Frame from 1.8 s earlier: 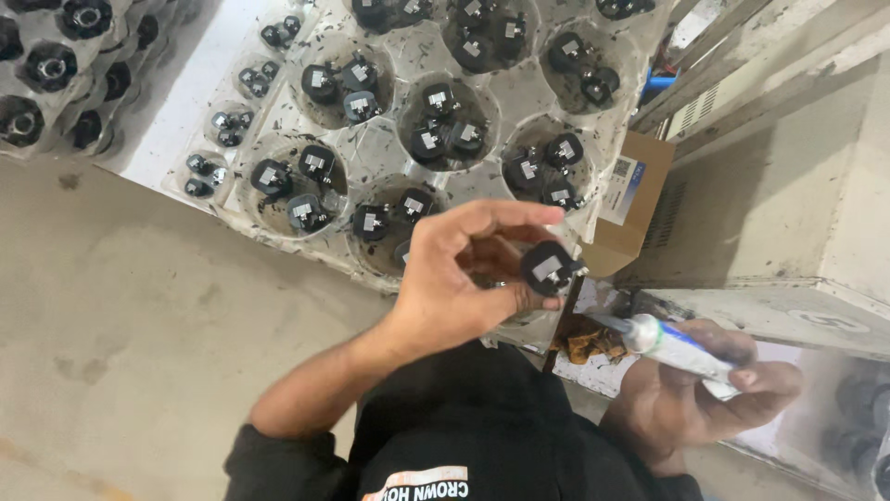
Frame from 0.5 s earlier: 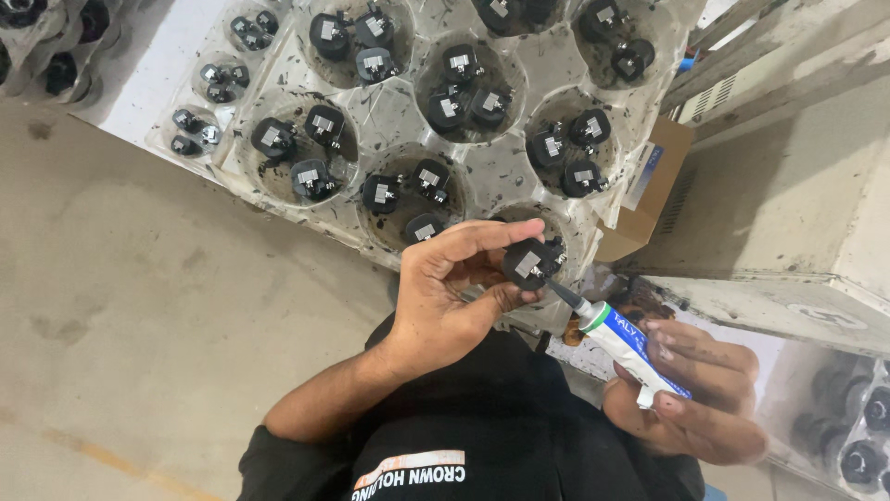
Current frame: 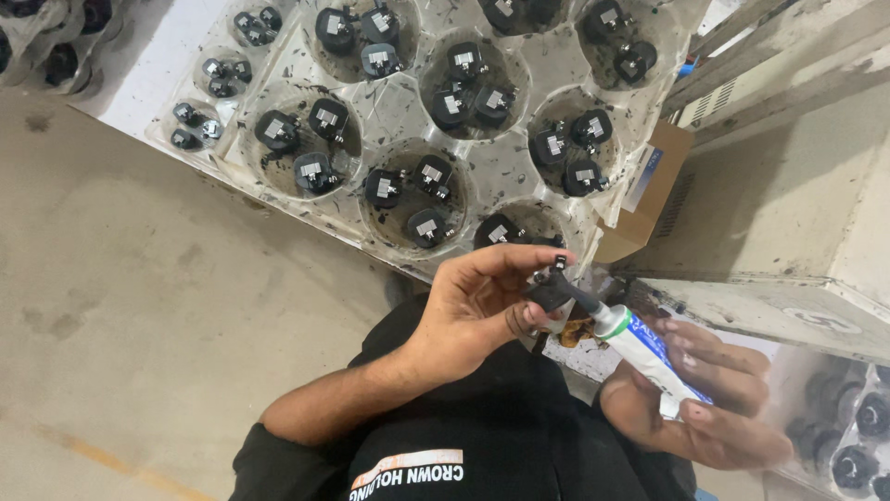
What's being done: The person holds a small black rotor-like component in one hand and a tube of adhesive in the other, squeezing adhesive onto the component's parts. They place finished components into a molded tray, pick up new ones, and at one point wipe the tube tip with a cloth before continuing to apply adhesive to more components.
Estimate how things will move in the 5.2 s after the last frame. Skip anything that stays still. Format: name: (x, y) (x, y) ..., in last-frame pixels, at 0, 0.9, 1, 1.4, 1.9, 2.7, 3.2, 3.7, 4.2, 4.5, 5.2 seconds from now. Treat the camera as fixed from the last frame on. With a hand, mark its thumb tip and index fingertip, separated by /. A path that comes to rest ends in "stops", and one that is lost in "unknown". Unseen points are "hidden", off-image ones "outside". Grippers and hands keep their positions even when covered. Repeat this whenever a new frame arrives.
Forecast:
white and blue adhesive tube: (644, 354) (657, 349) (716, 360) (768, 371) (780, 368) (720, 352) (612, 348) (547, 325) (519, 314) (513, 316) (520, 328)
small black component with label: (551, 289) (553, 287) (566, 266) (612, 62) (609, 62) stops
small black component with label: (636, 61) (636, 61) (636, 61) (636, 61) (636, 61) (655, 172) (453, 244) (452, 225) (429, 221) (426, 221) (422, 238)
left hand: (540, 314)/(557, 256) (539, 304)/(556, 260) (559, 291)/(574, 230) (622, 87)/(590, 49) (612, 76)/(613, 15) (661, 164)/(666, 155) (476, 271)/(480, 203) (446, 241)/(460, 176) (411, 239)/(436, 175) (407, 244)/(432, 178) (405, 265)/(430, 205)
right hand: (659, 369)/(713, 399) (666, 355)/(734, 387) (730, 368)/(786, 411) (774, 384)/(836, 423) (793, 384)/(848, 417) (740, 368)/(780, 403) (605, 352)/(690, 376) (542, 339)/(604, 362) (503, 333)/(560, 350) (495, 345)/(543, 353) (524, 329)/(567, 372)

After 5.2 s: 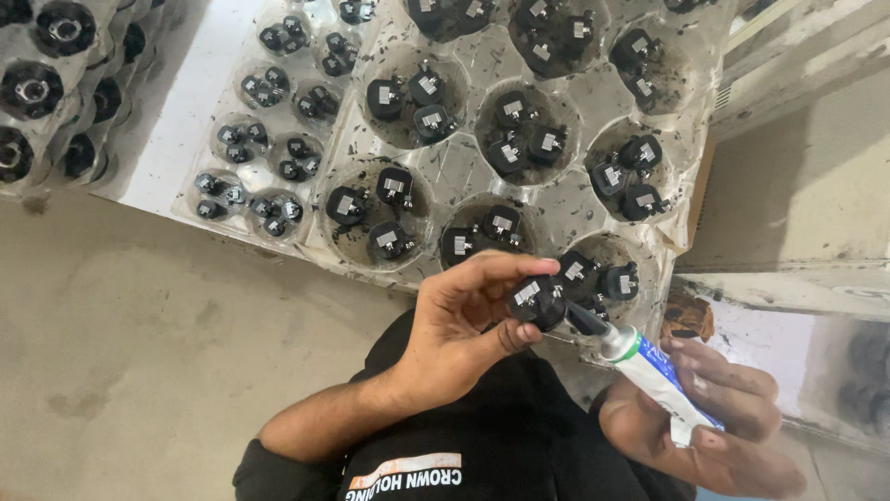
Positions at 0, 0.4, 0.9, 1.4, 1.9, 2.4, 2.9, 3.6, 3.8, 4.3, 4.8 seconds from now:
white and blue adhesive tube: (655, 376) (631, 358) (619, 345) (744, 366) (809, 341) (841, 328) (788, 344) (545, 331) (518, 323) (494, 316) (490, 319)
small black component with label: (537, 301) (537, 305) (528, 292) (603, 170) (681, 76) stops
small black component with label: hidden hidden hidden hidden outside outside (592, 43) (435, 227) (422, 218) (412, 218) (410, 214)
left hand: (534, 333)/(543, 269) (524, 327)/(544, 273) (506, 308)/(541, 271) (583, 201)/(605, 143) (676, 95)/(673, 60) outside unknown
right hand: (665, 379)/(716, 415) (646, 359)/(702, 399) (592, 369)/(648, 376) (753, 375)/(814, 413) (825, 357)/(877, 386) (850, 340)/outside (807, 366)/(850, 401) (556, 344)/(616, 369) (521, 333)/(580, 361) (480, 340)/(537, 357) (464, 345)/(523, 364)

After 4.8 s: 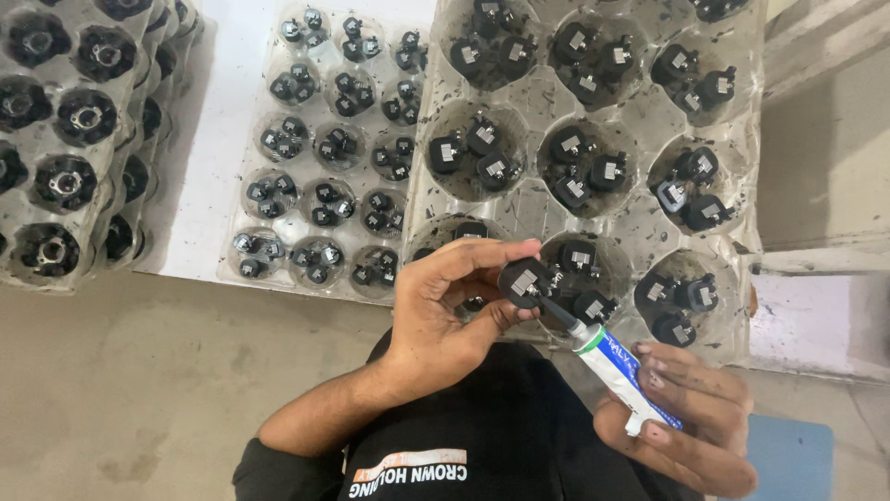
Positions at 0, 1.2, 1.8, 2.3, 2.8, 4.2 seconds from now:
white and blue adhesive tube: (617, 369) (641, 363) (805, 391) (863, 343) (864, 322) (780, 370)
small black component with label: (524, 281) (547, 300) (616, 241) hidden hidden hidden
small black component with label: hidden hidden hidden hidden outside (633, 307)
left hand: (515, 310)/(533, 247) (529, 317)/(555, 274) (613, 273)/(628, 209) outside outside (645, 328)/(621, 269)
right hand: (597, 397)/(666, 411) (648, 367)/(705, 397) (824, 398)/outside (884, 352)/outside (887, 334)/outside (805, 376)/(868, 399)

